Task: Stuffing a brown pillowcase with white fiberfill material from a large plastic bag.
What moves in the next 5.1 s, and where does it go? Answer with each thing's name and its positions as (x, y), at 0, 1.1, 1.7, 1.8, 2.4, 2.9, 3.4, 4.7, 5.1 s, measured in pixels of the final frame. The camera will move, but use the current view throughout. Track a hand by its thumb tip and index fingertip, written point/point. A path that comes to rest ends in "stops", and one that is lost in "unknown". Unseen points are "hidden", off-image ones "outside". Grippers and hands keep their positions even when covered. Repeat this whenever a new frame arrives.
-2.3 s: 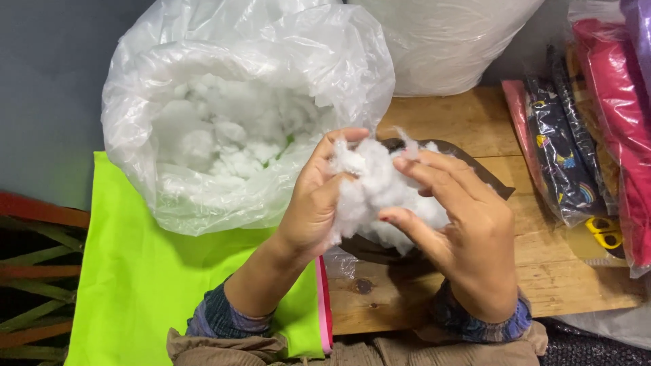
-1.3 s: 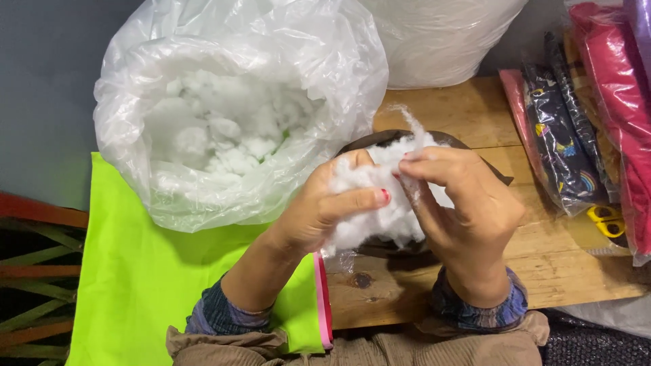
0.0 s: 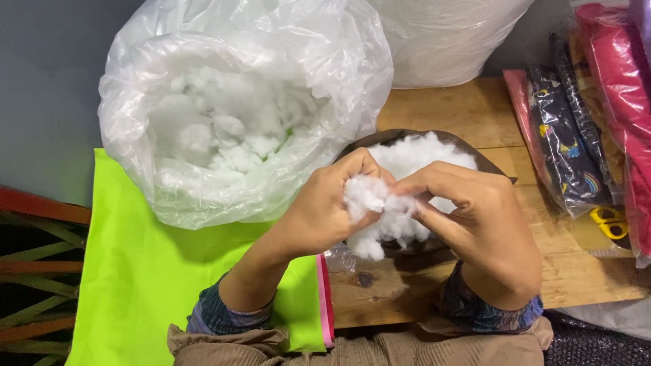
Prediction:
clump of white fiberfill: (371, 199) (336, 173) (327, 164) (328, 164) (341, 174) (333, 163) (370, 186) (374, 185) (365, 177)
left hand: (393, 210)/(375, 192) (353, 150)/(338, 148) (342, 148)/(322, 146) (343, 146)/(323, 145) (351, 146)/(335, 151) (349, 147)/(329, 146) (377, 187)/(368, 164) (381, 193)/(369, 168) (380, 187)/(362, 151)
right hand: (402, 201)/(395, 196) (425, 239)/(423, 222) (421, 200)/(412, 189) (436, 199)/(427, 191) (371, 215)/(341, 210) (514, 260)/(495, 232) (413, 204)/(400, 201) (405, 201)/(399, 156) (451, 192)/(454, 181)

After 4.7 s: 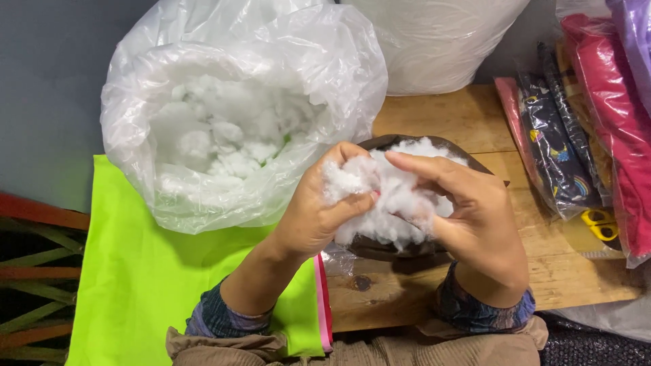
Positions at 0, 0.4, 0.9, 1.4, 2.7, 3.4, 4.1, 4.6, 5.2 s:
clump of white fiberfill: (371, 187) (362, 180) (372, 190) (363, 188) (379, 185) (388, 190) (391, 182) stops
left hand: (378, 195)/(366, 171) (376, 189)/(359, 155) (381, 200)/(382, 175) (356, 192)/(383, 158) (373, 187)/(390, 158) (380, 196)/(370, 189) (383, 187)/(385, 155) (378, 181)/(384, 133) (381, 193)/(386, 166)
right hand: (401, 203)/(395, 159) (445, 193)/(448, 183) (413, 209)/(406, 197) (461, 208)/(482, 173) (413, 195)/(413, 186) (418, 195)/(415, 188) (390, 204)/(387, 160) (402, 205)/(402, 148) (414, 185)/(410, 180)

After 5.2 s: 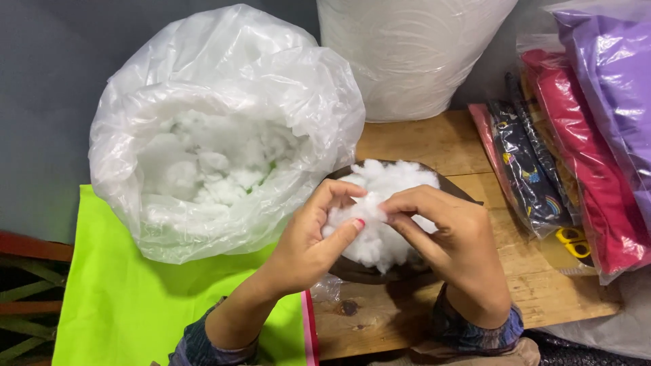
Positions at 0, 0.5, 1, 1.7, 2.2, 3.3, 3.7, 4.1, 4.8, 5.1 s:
clump of white fiberfill: (366, 211) (373, 216) (378, 204) (361, 216) (378, 209) (375, 207) (376, 215) (367, 210) (387, 202) (383, 218)
left hand: (357, 223)/(362, 198) (362, 231)/(362, 224) (346, 212)/(343, 196) (339, 227)/(347, 195) (321, 218)/(333, 177) (340, 201)/(338, 200) (360, 213)/(369, 198) (363, 215)/(367, 208) (348, 207)/(364, 178) (423, 209)/(388, 167)
right hand: (387, 216)/(383, 212) (393, 227)/(386, 196) (450, 193)/(462, 181) (386, 208)/(387, 210) (426, 201)/(433, 202) (398, 212)/(407, 215) (393, 226)/(403, 224) (385, 215)/(394, 219) (444, 207)/(424, 188) (392, 200)/(393, 165)

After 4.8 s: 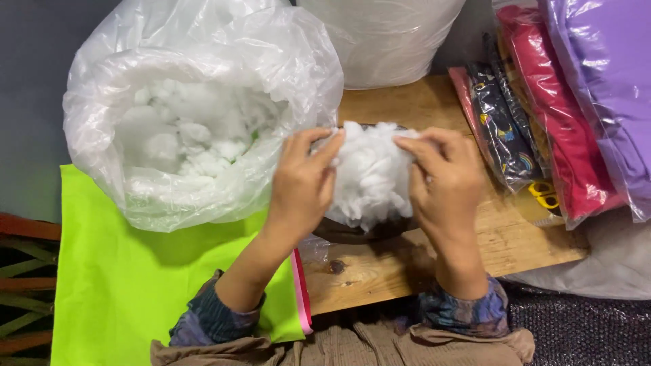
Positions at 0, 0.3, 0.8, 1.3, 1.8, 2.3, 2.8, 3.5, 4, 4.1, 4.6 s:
clump of white fiberfill: (368, 163) (365, 179) (365, 179) (365, 179) hidden hidden hidden hidden hidden hidden hidden
handful of white fiberfill: hidden hidden hidden hidden hidden (193, 132) (210, 128) (160, 130) (154, 144) (119, 158) (266, 169)
left hand: (329, 166)/(342, 135) (399, 162)/(367, 126) (359, 186)/(352, 152) (360, 179)/(358, 144) (216, 146)/(194, 115) (178, 155)/(182, 154) (179, 124)/(189, 126) (174, 116)/(151, 98) (151, 125)/(135, 109) (117, 143)/(90, 127) (263, 147)/(257, 127)
right hand: (420, 161)/(400, 142) (372, 158)/(371, 125) (357, 176)/(367, 146) (366, 173)/(370, 140) (229, 180)/(212, 148) (218, 141)/(215, 143) (217, 139)/(209, 128) (187, 129)/(170, 128) (261, 166)/(235, 146) (247, 148)/(248, 150) (304, 183)/(303, 136)

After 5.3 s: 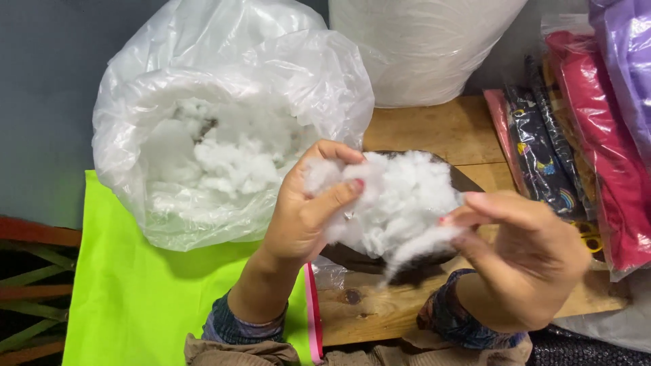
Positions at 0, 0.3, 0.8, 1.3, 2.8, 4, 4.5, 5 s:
handful of white fiberfill: (351, 185) (380, 217) (391, 216) (389, 210) (387, 196) (391, 222) (355, 206) (378, 222)
left hand: (362, 183)/(356, 163) (390, 225)/(391, 198) (372, 221)/(384, 183) (382, 220)/(387, 184) (383, 198)/(371, 205) (405, 229)/(389, 238) (381, 204)/(356, 224) (388, 210)/(395, 212)
right hand: (448, 237)/(473, 198) (408, 232)/(402, 198) (492, 238)/(490, 228) (479, 211)/(493, 208) (460, 208)/(498, 172) (413, 225)/(416, 215) (638, 254)/(617, 256) (412, 245)/(400, 242)

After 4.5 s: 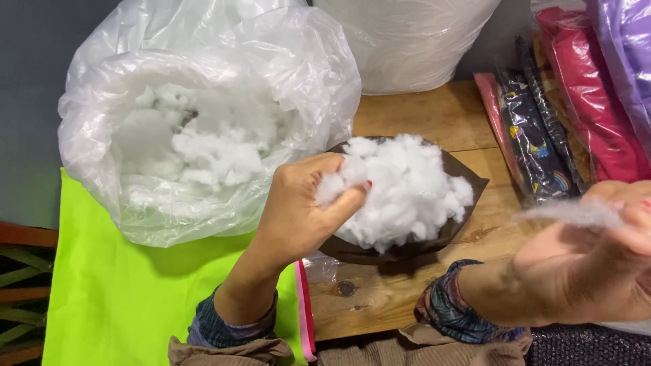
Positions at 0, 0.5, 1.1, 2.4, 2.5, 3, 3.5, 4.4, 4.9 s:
handful of white fiberfill: (338, 185) (361, 200) (376, 186) (387, 193) (389, 194) (392, 186) (390, 189) (353, 203) (351, 205)
left hand: (366, 182)/(339, 204) (372, 187)/(380, 189) (373, 183)/(369, 178) (382, 194)/(379, 182) (388, 197)/(385, 190) (392, 191)/(384, 176) (365, 185)/(363, 184) (355, 169)/(384, 155) (337, 165)/(349, 125)
right hand: (638, 217)/(615, 223) (397, 221)/(385, 219) (420, 228)/(455, 160) (397, 198)/(410, 167) (395, 200)/(398, 160) (407, 178)/(411, 148) (420, 171)/(428, 175) (417, 165)/(426, 156) (370, 237)/(353, 208)

